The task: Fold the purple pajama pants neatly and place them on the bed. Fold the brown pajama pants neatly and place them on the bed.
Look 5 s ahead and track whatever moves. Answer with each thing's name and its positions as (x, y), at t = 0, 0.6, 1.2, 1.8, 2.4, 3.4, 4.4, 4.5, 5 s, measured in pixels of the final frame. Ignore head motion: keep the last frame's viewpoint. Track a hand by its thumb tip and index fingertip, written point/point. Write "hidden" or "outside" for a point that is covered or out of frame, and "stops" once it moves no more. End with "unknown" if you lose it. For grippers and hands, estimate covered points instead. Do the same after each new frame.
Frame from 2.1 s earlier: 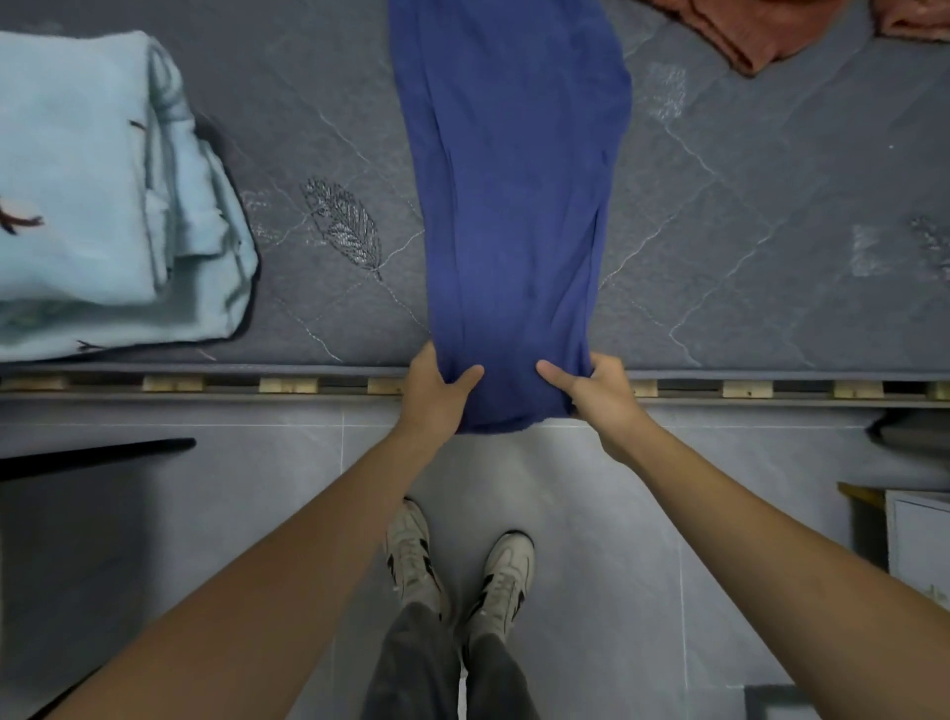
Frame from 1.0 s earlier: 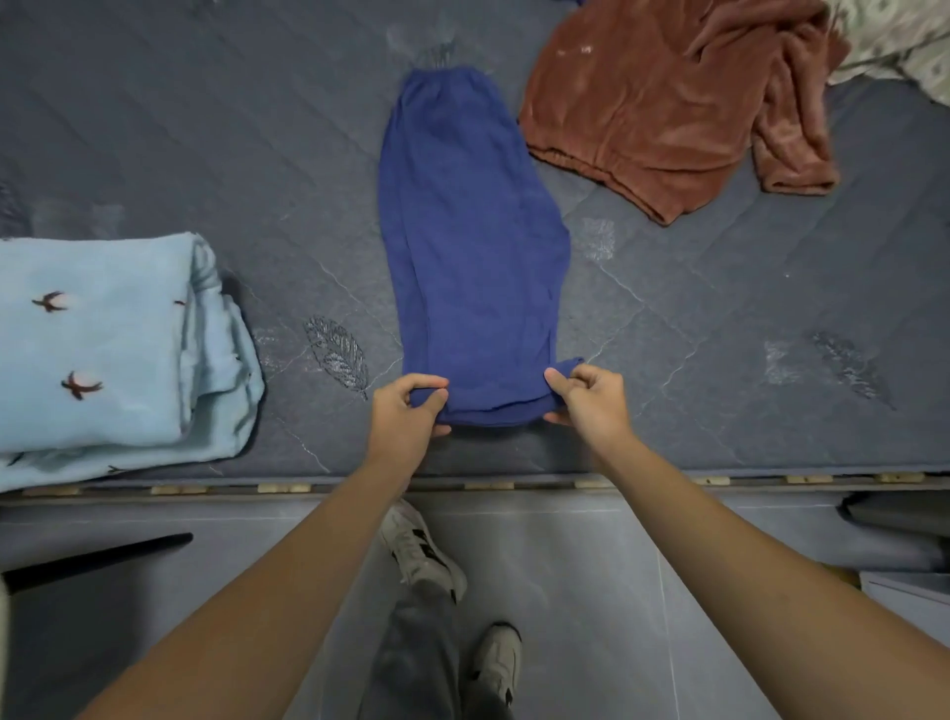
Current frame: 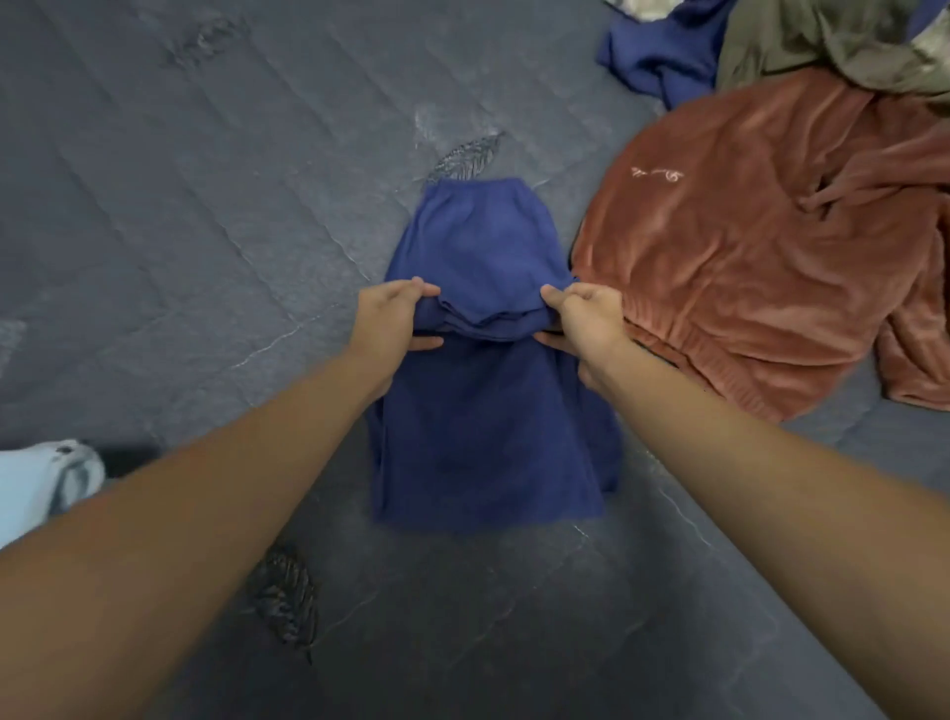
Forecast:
purple pajama pants: (487, 364) (485, 323) (484, 332) (467, 505) (469, 470) (480, 403) outside outside outside
left hand: (417, 281)/(440, 293) (471, 358)/(457, 298) (383, 461)/(432, 414) (345, 715)/(397, 658) (370, 539)/(368, 552) (417, 413)/(406, 398) outside outside outside
right hand: (544, 289)/(555, 304) (526, 354)/(521, 307) (602, 467)/(553, 412) (607, 698)/(547, 642) (581, 544)/(593, 561) (516, 410)/(523, 405) outside outside outside

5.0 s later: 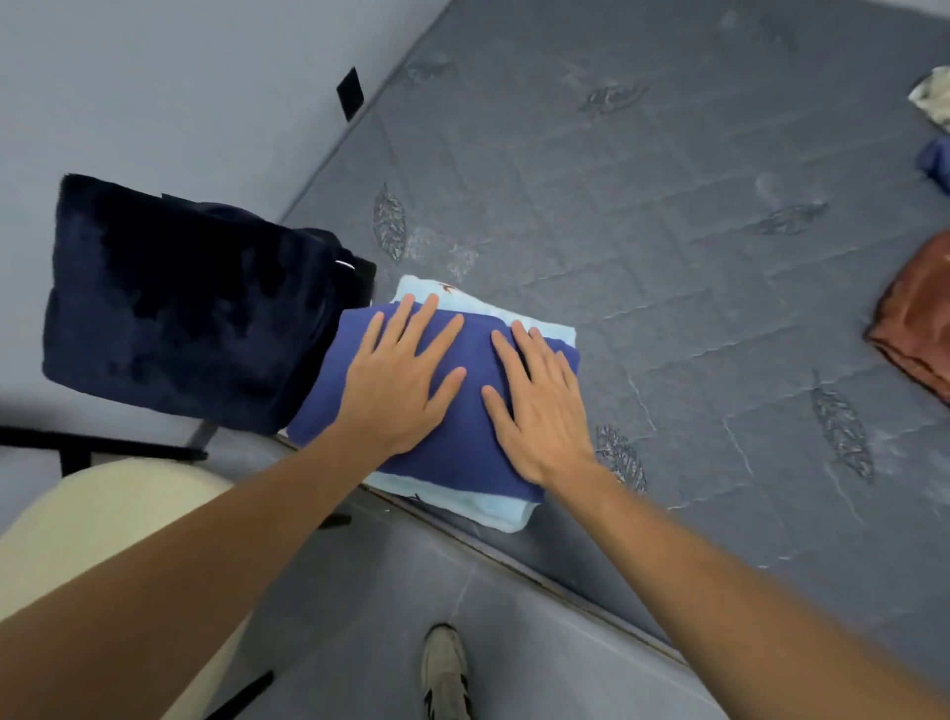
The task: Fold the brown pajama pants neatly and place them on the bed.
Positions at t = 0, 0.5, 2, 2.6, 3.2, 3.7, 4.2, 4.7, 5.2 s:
brown pajama pants: (916, 312) (916, 312) outside hidden hidden hidden hidden hidden hidden
left hand: (457, 368)/(452, 319) (799, 296)/(776, 247) outside unknown
right hand: (490, 387)/(502, 335) (825, 337)/(860, 285) outside unknown

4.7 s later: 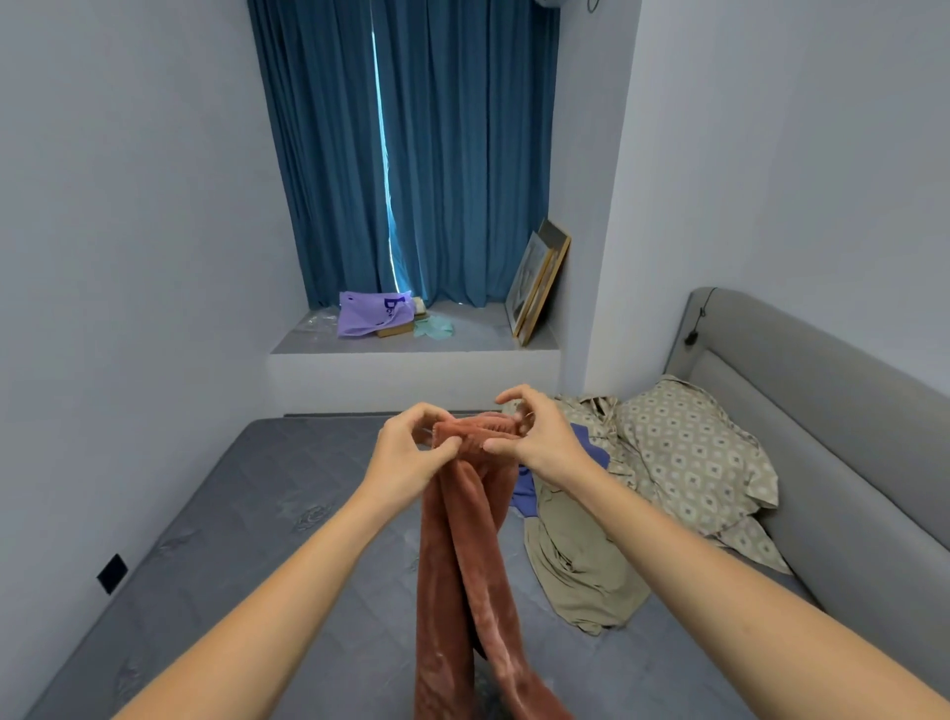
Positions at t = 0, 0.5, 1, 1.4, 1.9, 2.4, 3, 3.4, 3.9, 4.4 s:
brown pajama pants: (469, 572) (459, 550) (472, 527) (494, 551) (524, 540) (509, 519) (480, 623) (482, 641) (485, 685) outside
left hand: (454, 445)/(455, 430) (422, 387)/(424, 374) (412, 342)/(406, 324) (459, 400)/(461, 405) (473, 350)/(478, 358) (472, 398)/(472, 409) (461, 531)/(448, 530) (458, 602)/(443, 600) outside outside
right hand: (486, 447)/(499, 411) (508, 423)/(517, 408) (508, 361)/(506, 347) (518, 375)/(517, 365) (561, 345)/(559, 345) (518, 401)/(521, 405) (506, 535)/(518, 526) (499, 583)/(511, 586) outside outside

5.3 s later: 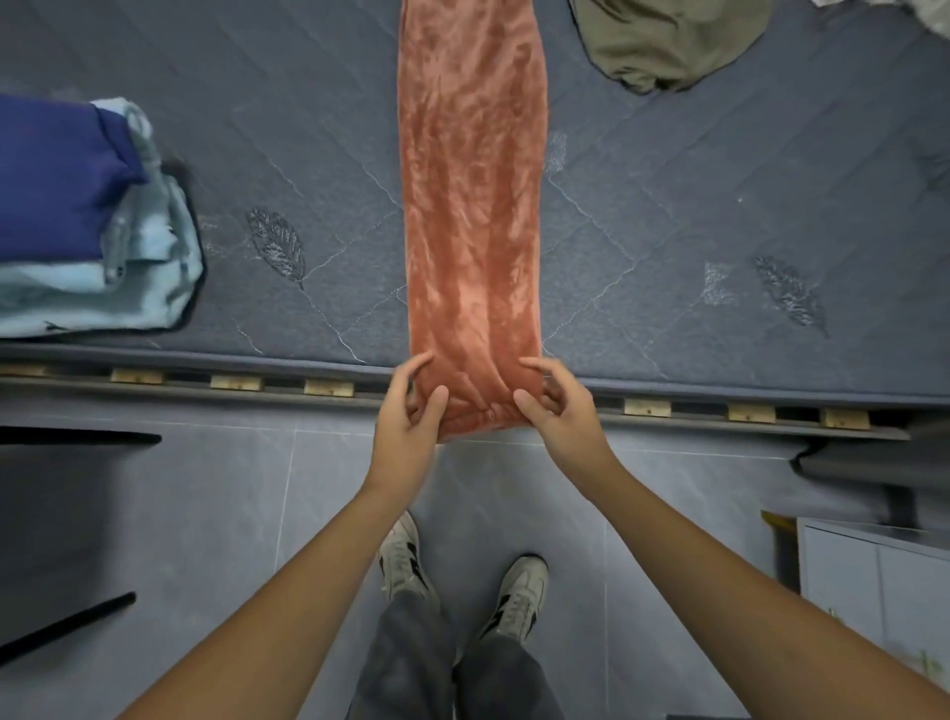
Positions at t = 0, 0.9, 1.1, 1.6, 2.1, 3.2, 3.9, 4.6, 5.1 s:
brown pajama pants: (472, 208) (470, 104) (472, 103) (477, 89) (478, 83) (470, 139) (473, 186) (466, 124) (470, 100)
left hand: (441, 385)/(437, 359) (340, 96)/(406, 137) (346, 50)/(412, 92) outside outside (444, 216)/(427, 182) (428, 292)/(454, 238) (394, 129)/(404, 90) (418, 12)/outside
right hand: (519, 394)/(518, 368) (547, 91)/(497, 134) (538, 63)/(494, 107) outside outside (514, 203)/(528, 149) (539, 280)/(510, 237) (554, 118)/(540, 82) (497, 35)/outside

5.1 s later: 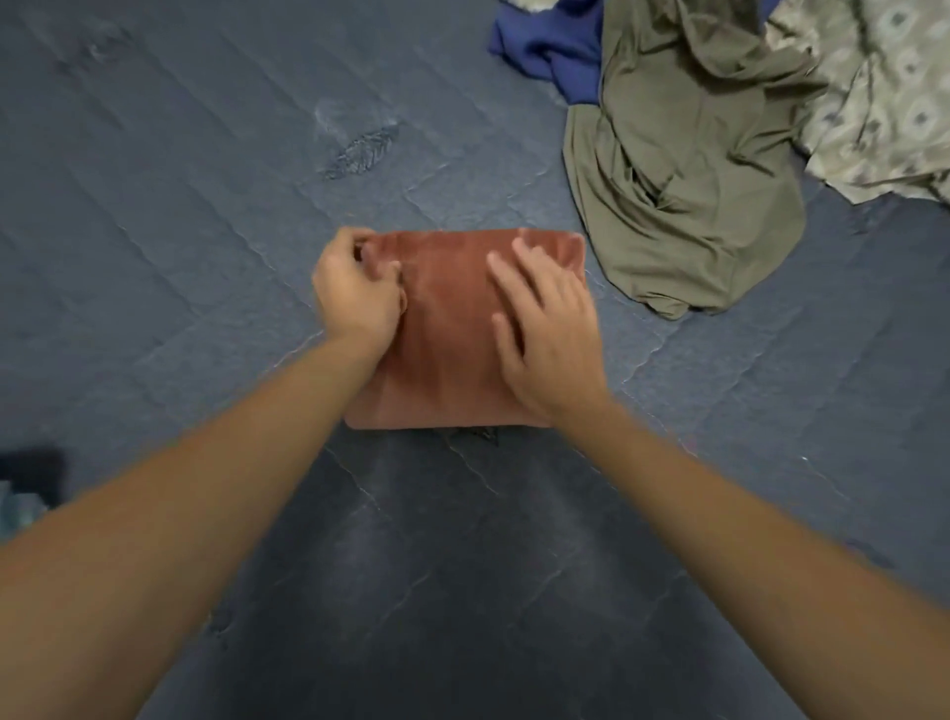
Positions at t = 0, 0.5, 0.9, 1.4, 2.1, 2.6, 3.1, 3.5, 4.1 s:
brown pajama pants: (460, 330) (459, 336) (463, 336) (389, 461) outside outside outside stops
left hand: (393, 264)/(373, 240) (443, 340)/(423, 287) (455, 354)/(427, 287) (339, 526)/(292, 413) unknown
right hand: (503, 312)/(507, 253) (471, 319)/(488, 267) (472, 347)/(523, 270) (368, 515)/(423, 371) unknown

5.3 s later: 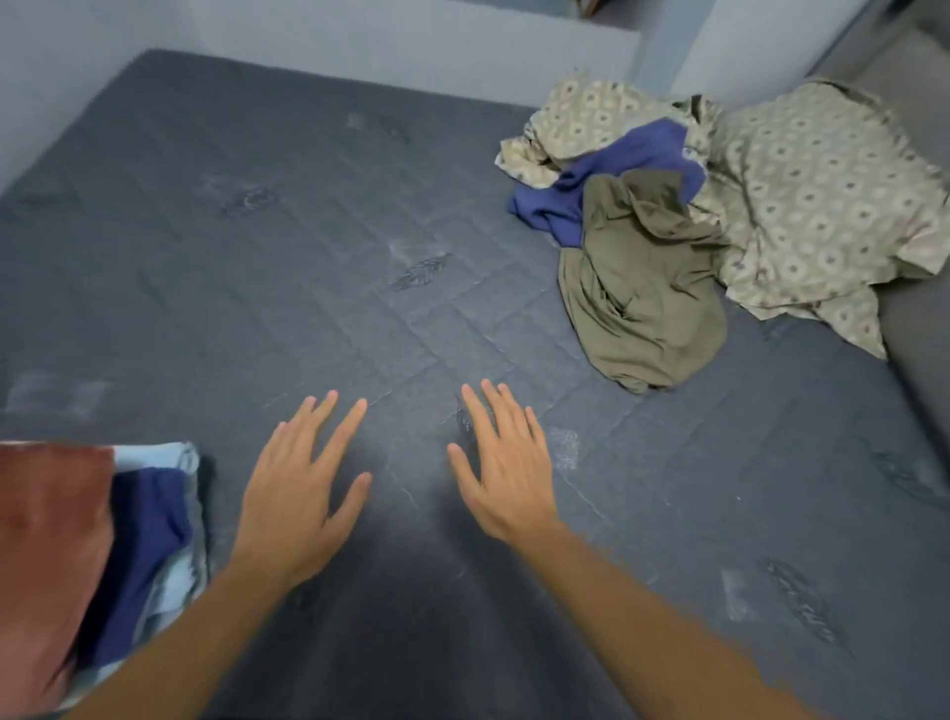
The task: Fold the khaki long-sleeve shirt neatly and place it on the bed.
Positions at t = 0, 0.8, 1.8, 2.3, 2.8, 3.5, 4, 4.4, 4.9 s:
khaki long-sleeve shirt: (646, 282) (646, 282) (615, 360) (587, 476) (595, 464) (676, 330) (810, 41) (798, 66) (741, 140)
left hand: (363, 473)/(354, 407) (643, 377)/(626, 346) (576, 482)/(592, 470) (509, 676)/(527, 640) (515, 622)/(526, 615) unknown
right hand: (456, 443)/(472, 388) (674, 381)/(688, 343) (664, 473)/(666, 479) (611, 679)/(612, 633) (641, 640)/(642, 644) unknown

